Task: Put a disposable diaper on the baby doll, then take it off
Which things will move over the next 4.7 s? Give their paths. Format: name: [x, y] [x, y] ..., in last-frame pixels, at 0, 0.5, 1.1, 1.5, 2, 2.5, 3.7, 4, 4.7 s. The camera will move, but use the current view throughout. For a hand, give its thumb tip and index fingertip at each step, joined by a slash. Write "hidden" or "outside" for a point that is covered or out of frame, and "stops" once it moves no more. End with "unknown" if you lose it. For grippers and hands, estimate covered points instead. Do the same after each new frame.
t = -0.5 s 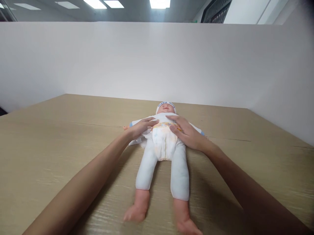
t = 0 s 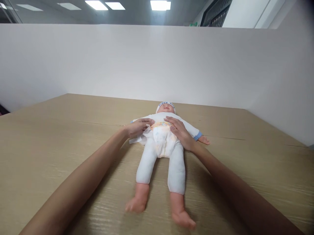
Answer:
white disposable diaper: [163, 139] [163, 140] [163, 141] [163, 143] [167, 144] [164, 147] [163, 150] [164, 149] [166, 147]
left hand: [156, 124]/[154, 126] [154, 127]/[155, 126] [160, 125]/[157, 126] [160, 125]/[155, 128] [172, 123]/[173, 123] [187, 141]/[181, 133] [185, 143]/[183, 129] [186, 141]/[183, 130] [180, 126]/[182, 123]
right hand: [170, 127]/[164, 120] [171, 129]/[164, 122] [171, 128]/[164, 122] [173, 133]/[168, 122] [191, 144]/[191, 144] [186, 145]/[192, 147] unknown

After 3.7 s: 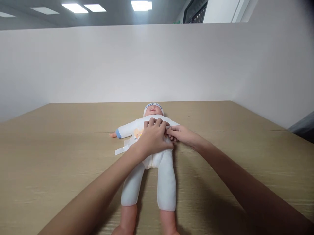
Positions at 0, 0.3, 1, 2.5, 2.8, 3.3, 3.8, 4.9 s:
left hand: [173, 144]/[169, 129] [173, 142]/[170, 130] [164, 127]/[167, 124] [122, 137]/[118, 146] [122, 137]/[118, 147] [133, 130]/[130, 139] [151, 140]/[147, 136] [149, 142]/[145, 133]

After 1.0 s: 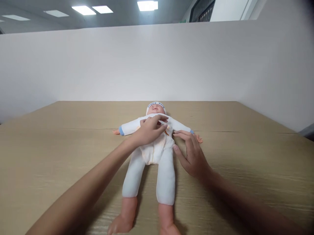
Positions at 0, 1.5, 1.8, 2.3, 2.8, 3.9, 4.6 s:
left hand: [166, 125]/[169, 122] [124, 134]/[121, 142] [125, 134]/[121, 143] [135, 127]/[132, 135] [152, 137]/[148, 133] [151, 139]/[147, 131] [148, 137]/[152, 134]
right hand: [176, 147]/[173, 136] [137, 140]/[137, 147] [135, 140]/[142, 147] [147, 120]/[145, 125] [148, 125]/[152, 129] [149, 128]/[152, 131] [154, 130]/[161, 131]

